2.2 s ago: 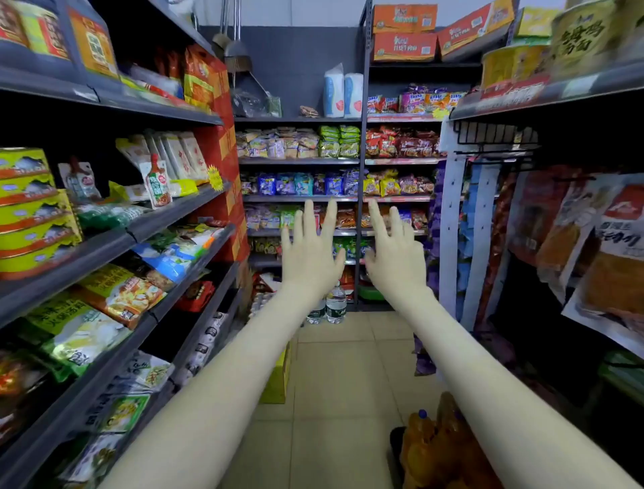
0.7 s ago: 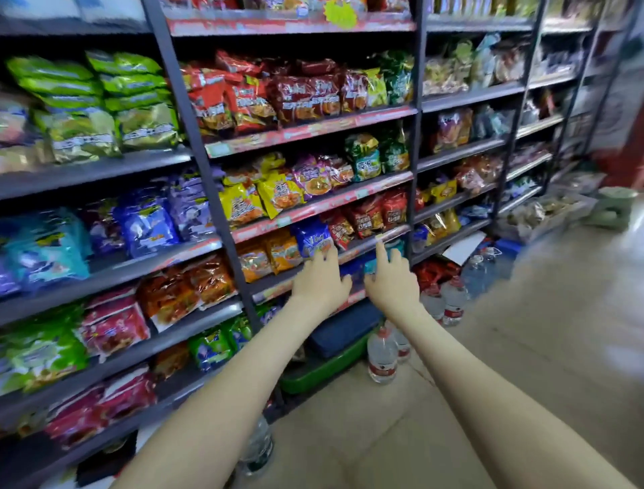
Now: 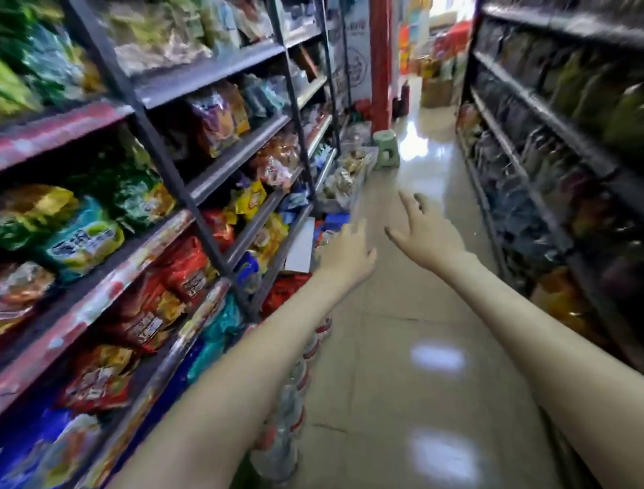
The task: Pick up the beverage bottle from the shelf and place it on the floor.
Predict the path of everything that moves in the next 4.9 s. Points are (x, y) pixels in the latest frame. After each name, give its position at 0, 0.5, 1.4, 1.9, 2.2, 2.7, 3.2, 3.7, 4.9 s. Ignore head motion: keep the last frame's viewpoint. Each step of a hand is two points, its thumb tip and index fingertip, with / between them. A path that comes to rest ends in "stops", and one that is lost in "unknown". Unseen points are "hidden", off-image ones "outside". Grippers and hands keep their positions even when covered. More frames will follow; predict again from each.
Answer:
left hand: (374, 248)/(360, 220) (391, 124)/(388, 110) (442, 41)/(441, 32) (466, 11)/(467, 2) (484, 7)/outside outside outside outside outside
right hand: (389, 224)/(405, 186) (409, 121)/(418, 108) (444, 42)/(453, 34) (476, 9)/outside (495, 2)/outside outside outside outside outside

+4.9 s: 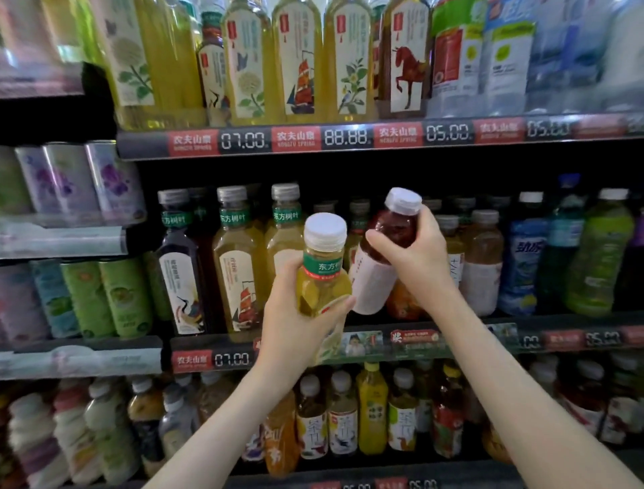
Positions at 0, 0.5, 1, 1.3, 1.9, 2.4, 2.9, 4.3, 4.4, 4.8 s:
small jasmine tea bottle with green neck band: (322, 292) (375, 265) (370, 267) (368, 260) stops
dark red drink bottle with white cap: (383, 254) (454, 274) (427, 295) (411, 309) (354, 302) (365, 326) (393, 479) outside stops
orange juice bottle with yellow cap: (406, 297) (406, 297) (406, 297) (406, 297) (406, 297) (409, 281) (473, 468) outside stops
left hand: (353, 300)/(325, 258) (404, 262)/(375, 231) (383, 263)/(362, 230) (411, 335)/(403, 256) (382, 311)/(343, 264) (396, 338)/(350, 293) outside/(377, 446) outside outside (458, 433)/(447, 396)
right hand: (368, 233)/(390, 206) (437, 254)/(453, 217) (404, 279)/(421, 235) (391, 287)/(408, 250) (389, 247)/(393, 207) (397, 290)/(415, 235) (449, 477)/(460, 382) outside outside (472, 416)/(476, 382)

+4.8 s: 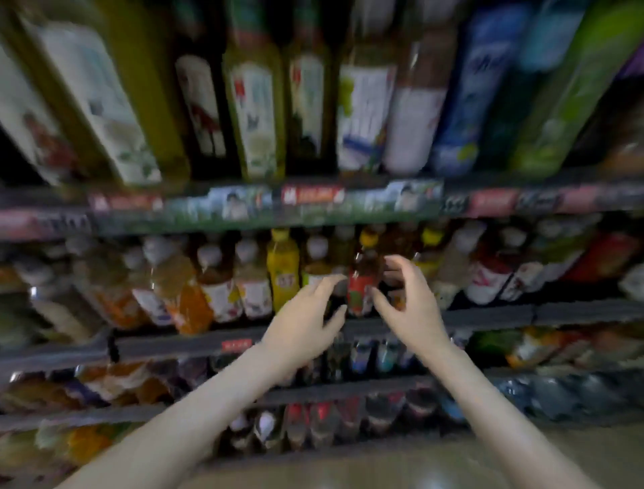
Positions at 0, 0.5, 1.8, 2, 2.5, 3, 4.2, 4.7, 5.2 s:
yellow tea bottle with illustrated white label: (364, 96) (364, 96) (358, 76) (400, 61) (401, 412) outside outside stops
peach drink bottle with white label: (418, 96) (418, 96) (473, 82) (512, 124) (441, 397) (428, 488) outside stops
left hand: (348, 303)/(346, 267) (424, 83)/(414, 18) (389, 4)/outside outside (421, 404)/(406, 371) outside/(390, 476) (423, 409)/(419, 392) (490, 147)/(486, 109) (519, 67)/outside
right hand: (369, 286)/(383, 253) (471, 89)/(526, 5) outside outside/(582, 4) (443, 387)/(452, 363) (425, 487)/(431, 471) (435, 387)/(436, 374) (559, 134)/(563, 112) (521, 69)/outside

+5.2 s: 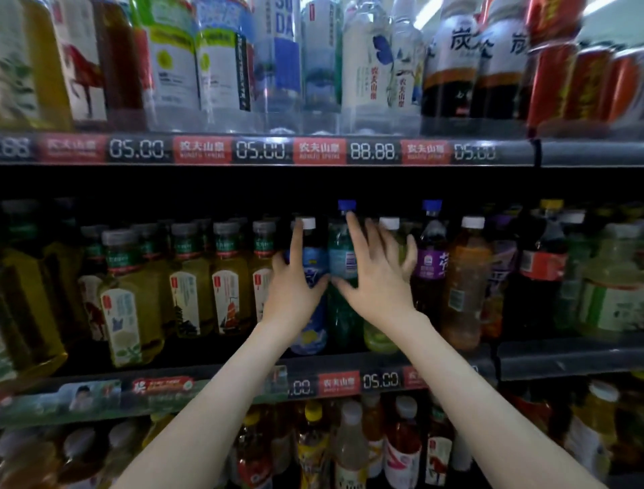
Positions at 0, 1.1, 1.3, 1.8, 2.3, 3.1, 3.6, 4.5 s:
blue-label iced tea bottle with white cap: (310, 285) (265, 302) (276, 344) outside outside outside hidden hidden
teal drink bottle with blue cap: (344, 272) (321, 281) (339, 306) outside outside outside outside outside
left hand: (330, 272)/(297, 219) (287, 312)/(228, 250) (303, 354)/(233, 279) outside outside outside outside (355, 364)/(348, 328)
right hand: (333, 274)/(353, 212) (301, 306)/(328, 242) (311, 343)/(351, 266) outside outside outside outside (424, 328)/(436, 280)

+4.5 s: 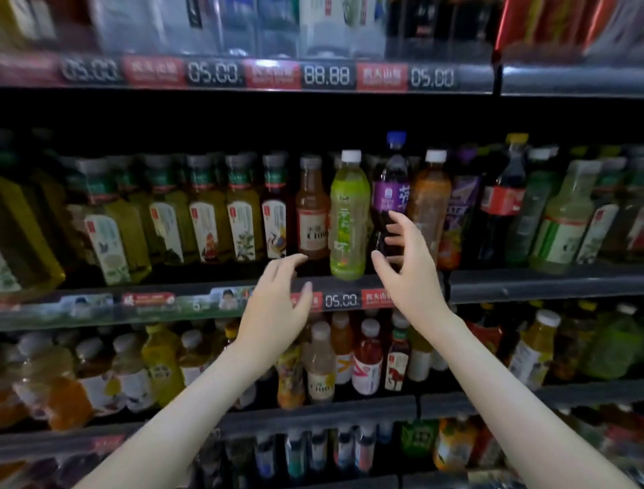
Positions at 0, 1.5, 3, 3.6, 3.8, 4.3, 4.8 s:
lime green tea bottle with white cap: (349, 217) (320, 225) outside outside outside outside outside
dark bottle with purple label and blue cap: (391, 200) (374, 206) outside outside outside outside outside
left hand: (310, 280)/(306, 251) (337, 214)/(288, 176) outside outside outside outside outside/(350, 485)
right hand: (373, 252)/(388, 209) (360, 217)/(392, 158) outside outside outside outside outside/(378, 472)

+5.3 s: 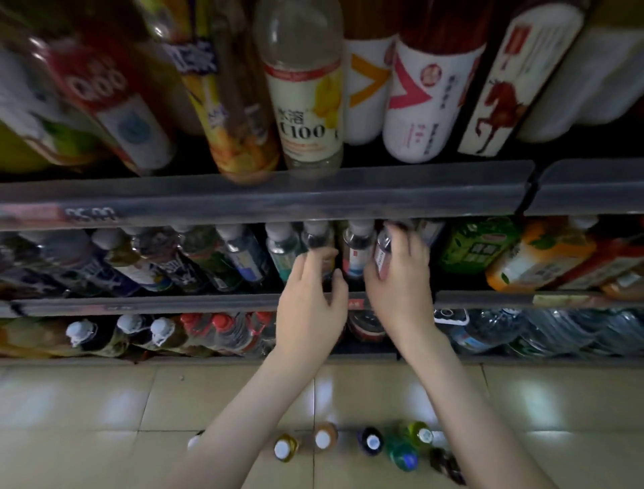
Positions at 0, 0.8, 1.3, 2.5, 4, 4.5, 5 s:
cloudy white C100 lemon bottle: (304, 91) (305, 8) hidden hidden hidden hidden hidden
left hand: (338, 272)/(336, 252) (273, 47)/outside (259, 16)/outside unknown
right hand: (368, 260)/(383, 227) (264, 28)/outside unknown

